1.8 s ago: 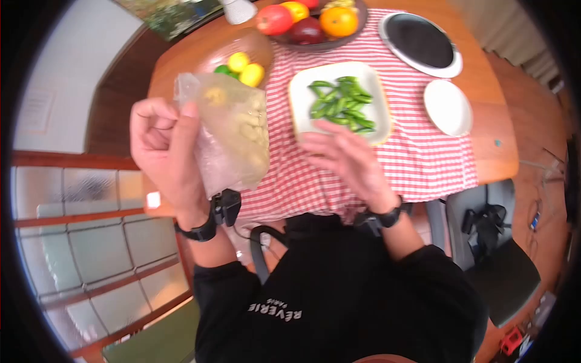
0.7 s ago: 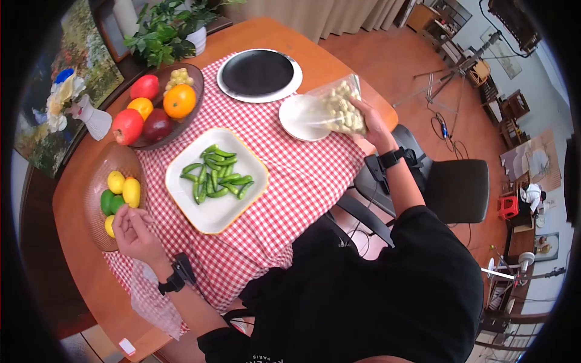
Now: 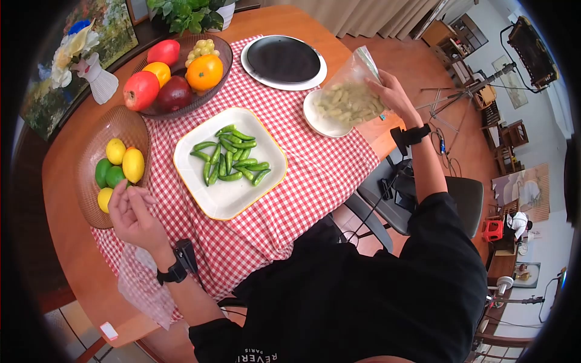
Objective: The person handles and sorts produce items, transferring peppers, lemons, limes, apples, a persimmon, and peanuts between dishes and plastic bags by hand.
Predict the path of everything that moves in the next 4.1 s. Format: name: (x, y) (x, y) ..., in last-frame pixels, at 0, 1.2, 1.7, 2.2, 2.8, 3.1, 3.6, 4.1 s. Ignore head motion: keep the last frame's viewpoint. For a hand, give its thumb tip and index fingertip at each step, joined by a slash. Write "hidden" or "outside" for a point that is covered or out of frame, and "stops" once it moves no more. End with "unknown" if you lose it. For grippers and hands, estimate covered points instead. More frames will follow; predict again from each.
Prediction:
clear plastic zip bag: (351, 91) (343, 77) (349, 68) (367, 64) (238, 118) (125, 225) (126, 275) (133, 268)
batch of peanuts in shells: (349, 104) (329, 113) stops
left hand: (130, 192)/(124, 179) (125, 193)/(119, 182) (125, 194)/(118, 183) (128, 192)/(121, 181) (239, 200)/(225, 184) (131, 288)/(119, 293) (150, 306)/(148, 295) (160, 296)/(147, 287)
right hand: (366, 79)/(365, 77) (350, 60)/(358, 56) (362, 54)/(370, 53) (399, 47)/(389, 48) (296, 102)/(269, 101) (261, 109)/(238, 110) (266, 105)/(260, 105) (262, 114)/(257, 110)

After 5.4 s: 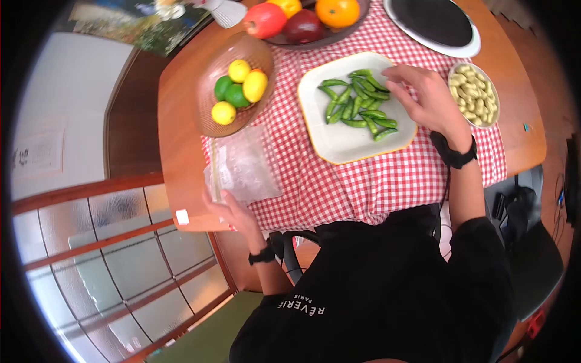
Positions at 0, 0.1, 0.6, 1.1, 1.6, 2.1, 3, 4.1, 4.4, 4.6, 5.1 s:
left hand: (223, 190)/(205, 189) (229, 190)/(207, 185) (353, 120)/(338, 71) (278, 90)/(290, 62) (221, 113)/(227, 87) (222, 119)/(233, 81) (219, 177)/(232, 100) (245, 148)/(244, 90) (248, 106)/(263, 76) (252, 111)/(268, 80) (331, 98)/(326, 79)
right hand: (391, 82)/(389, 74) (392, 83)/(390, 75) (370, 119)/(352, 85) (357, 100)/(348, 78) (298, 210)/(300, 175) (299, 193)/(297, 192) (305, 214)/(298, 200) (320, 201)/(312, 182) (427, 50)/(408, 49) (416, 45)/(399, 46) (374, 67)/(370, 65)

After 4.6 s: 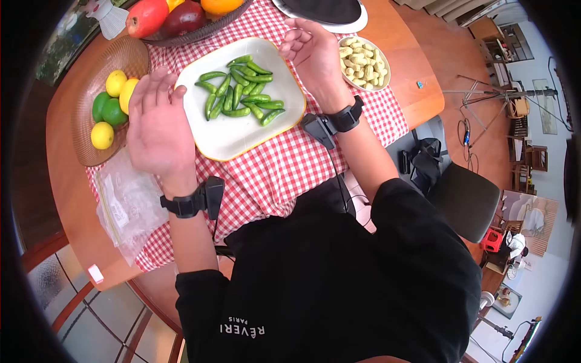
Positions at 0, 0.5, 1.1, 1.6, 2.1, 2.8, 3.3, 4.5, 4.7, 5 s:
left hand: (127, 117)/(144, 77) (211, 88)/(205, 68) (231, 105)/(225, 74) (231, 100)/(215, 64) (233, 124)/(224, 76) (220, 105)/(223, 90) (217, 103)/(220, 87) (221, 103)/(226, 88) (214, 96)/(214, 78) (212, 92)/(212, 75)
right hand: (302, 20)/(285, 23) (256, 47)/(252, 46) (262, 76)/(255, 60) (260, 86)/(251, 67) (272, 113)/(234, 76) (251, 92)/(234, 75) (252, 88)/(243, 71) (259, 86)/(255, 75) (257, 84)/(250, 71) (249, 77)/(243, 67)

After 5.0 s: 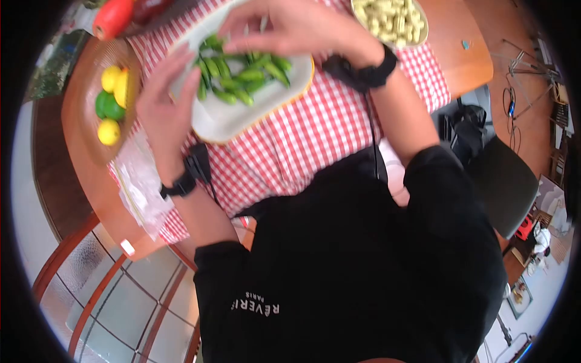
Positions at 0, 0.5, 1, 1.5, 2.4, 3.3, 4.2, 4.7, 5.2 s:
bunch of green chili peppers: (238, 73) (238, 73) (238, 73) (238, 73) (238, 73) (238, 73) (238, 73) (236, 62) (227, 68)
left hand: (195, 72)/(191, 53) (193, 60)/(189, 43) (185, 67)/(182, 48) (188, 68)/(185, 50) (194, 70)/(191, 52) (185, 70)/(180, 53) (214, 92)/(210, 66) stops
right hand: (228, 49)/(223, 37) (241, 34)/(239, 29) (225, 36)/(223, 30) (225, 32)/(223, 28) (229, 22)/(226, 22) (225, 25)/(227, 27) (230, 24)/(228, 25) (234, 20)/(232, 20) (234, 66)/(220, 51)

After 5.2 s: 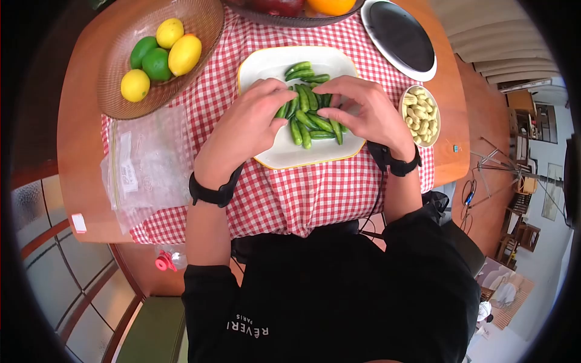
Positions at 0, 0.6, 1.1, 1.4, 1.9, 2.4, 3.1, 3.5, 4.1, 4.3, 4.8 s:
bunch of green chili peppers: (307, 106) (309, 108) (314, 114) (324, 110) (310, 98) (304, 107) (301, 104) (299, 104) (298, 105) (299, 105) (301, 96)
left hand: (280, 120)/(291, 94) (278, 113)/(292, 98) (282, 128)/(293, 114) (290, 144)/(301, 124) (287, 120)/(301, 109) (289, 126)/(293, 116) (301, 119)/(309, 105) (296, 121)/(303, 107) (287, 132)/(295, 113) (284, 146)/(300, 121) (284, 134)/(297, 110)
right hand: (322, 111)/(316, 90) (316, 117)/(308, 92) (336, 101)/(333, 86) (349, 97)/(343, 83) (341, 127)/(330, 116) (334, 126)/(320, 109) (325, 118)/(317, 104) (323, 122)/(317, 109) (324, 121)/(320, 110) (331, 110)/(329, 96) (330, 120)/(319, 100)

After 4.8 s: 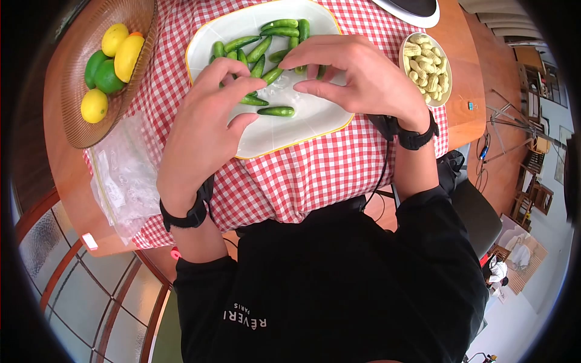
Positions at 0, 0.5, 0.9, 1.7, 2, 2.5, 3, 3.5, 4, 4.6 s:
bunch of green chili peppers: (269, 64) (276, 73) (276, 72) (268, 77) stops
left hand: (249, 116)/(259, 84) (254, 117)/(268, 85) (249, 98)/(253, 62) (245, 82)/(248, 49) (153, 84)/(173, 52) (214, 49)/(213, 40) (217, 50)/(218, 38) (189, 52)/(185, 41) (46, 96)/(52, 70) unknown
right hand: (305, 88)/(285, 66) (297, 102)/(275, 75) (304, 56)/(293, 43) (296, 70)/(288, 55) (296, 64)/(290, 52) (292, 69)/(291, 52) (291, 76)/(285, 57) (293, 68)/(285, 51) (235, 174)/(222, 127) (228, 226)/(213, 216)

